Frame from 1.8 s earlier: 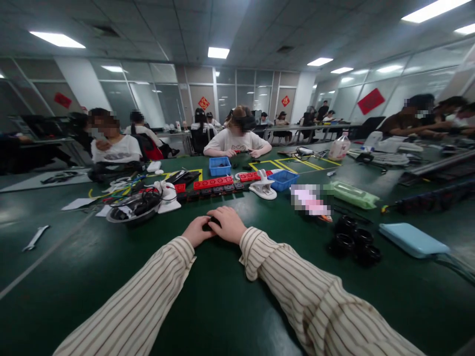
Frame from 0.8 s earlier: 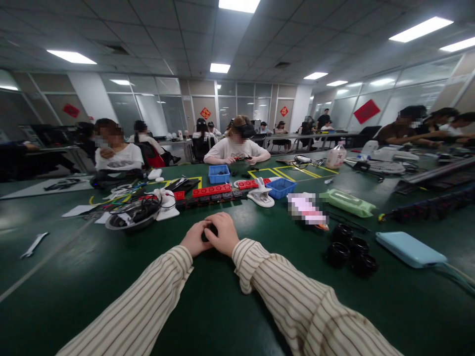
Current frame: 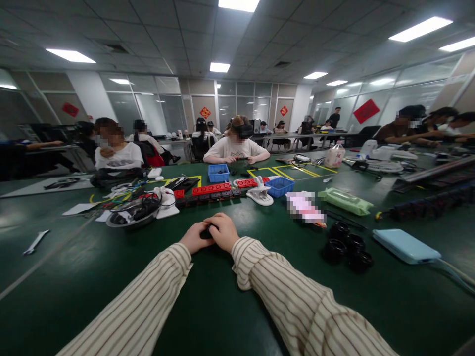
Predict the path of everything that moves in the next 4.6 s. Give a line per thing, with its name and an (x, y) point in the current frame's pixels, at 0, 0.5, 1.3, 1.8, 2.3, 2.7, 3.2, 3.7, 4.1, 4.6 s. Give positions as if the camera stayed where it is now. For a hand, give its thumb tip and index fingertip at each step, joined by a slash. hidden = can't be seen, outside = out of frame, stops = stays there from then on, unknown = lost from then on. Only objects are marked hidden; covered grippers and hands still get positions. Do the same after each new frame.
right hand: (210, 226)/(204, 222) (206, 229)/(210, 225) (205, 227)/(214, 221) (207, 234)/(201, 229) (205, 227)/(213, 222) (209, 233)/(205, 233) (205, 226)/(212, 220) (209, 229)/(204, 226) (206, 224)/(213, 220) (209, 226)/(205, 217)

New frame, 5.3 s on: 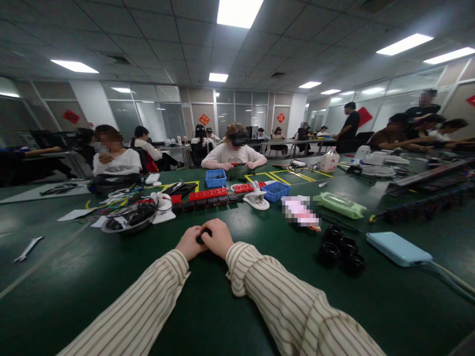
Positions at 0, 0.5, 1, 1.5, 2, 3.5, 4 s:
right hand: (203, 232)/(202, 233) (201, 229)/(208, 225) (205, 235)/(201, 236) (202, 229)/(208, 222) (203, 232)/(202, 228) (204, 236)/(200, 238) (200, 231)/(207, 226)

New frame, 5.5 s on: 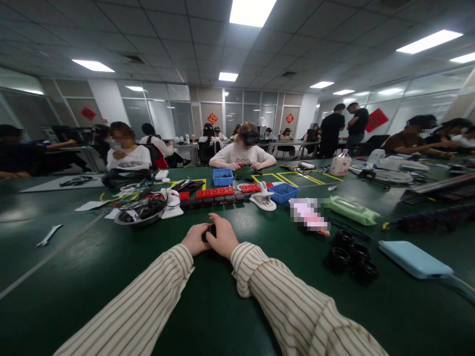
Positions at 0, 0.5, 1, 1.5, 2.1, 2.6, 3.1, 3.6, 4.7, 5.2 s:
right hand: (209, 233)/(209, 215) (210, 229)/(212, 219) (207, 229)/(208, 221) (210, 229)/(212, 226) (206, 228)/(212, 221) (211, 232)/(208, 231) (206, 229)/(213, 222) (210, 232)/(208, 227) (209, 228)/(213, 220) (211, 231)/(210, 228)

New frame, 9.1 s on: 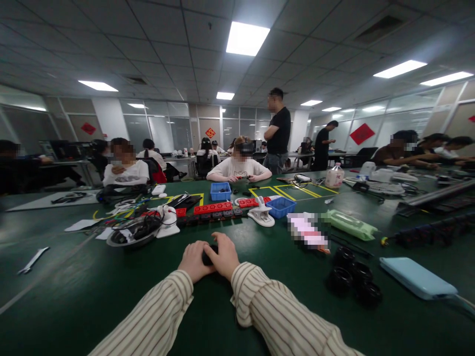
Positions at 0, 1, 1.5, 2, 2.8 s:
right hand: (207, 247)/(212, 237) (206, 248)/(210, 239) (210, 253)/(208, 250) (206, 249)/(210, 240) (206, 252)/(206, 244)

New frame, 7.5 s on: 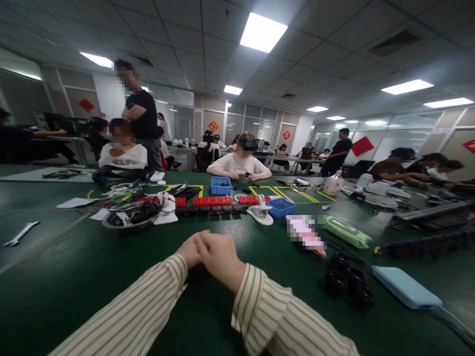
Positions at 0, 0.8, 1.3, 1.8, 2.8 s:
right hand: (196, 242)/(200, 253) (207, 244)/(206, 236) (282, 209)/(300, 203) (194, 244)/(204, 237) (208, 241)/(206, 238)

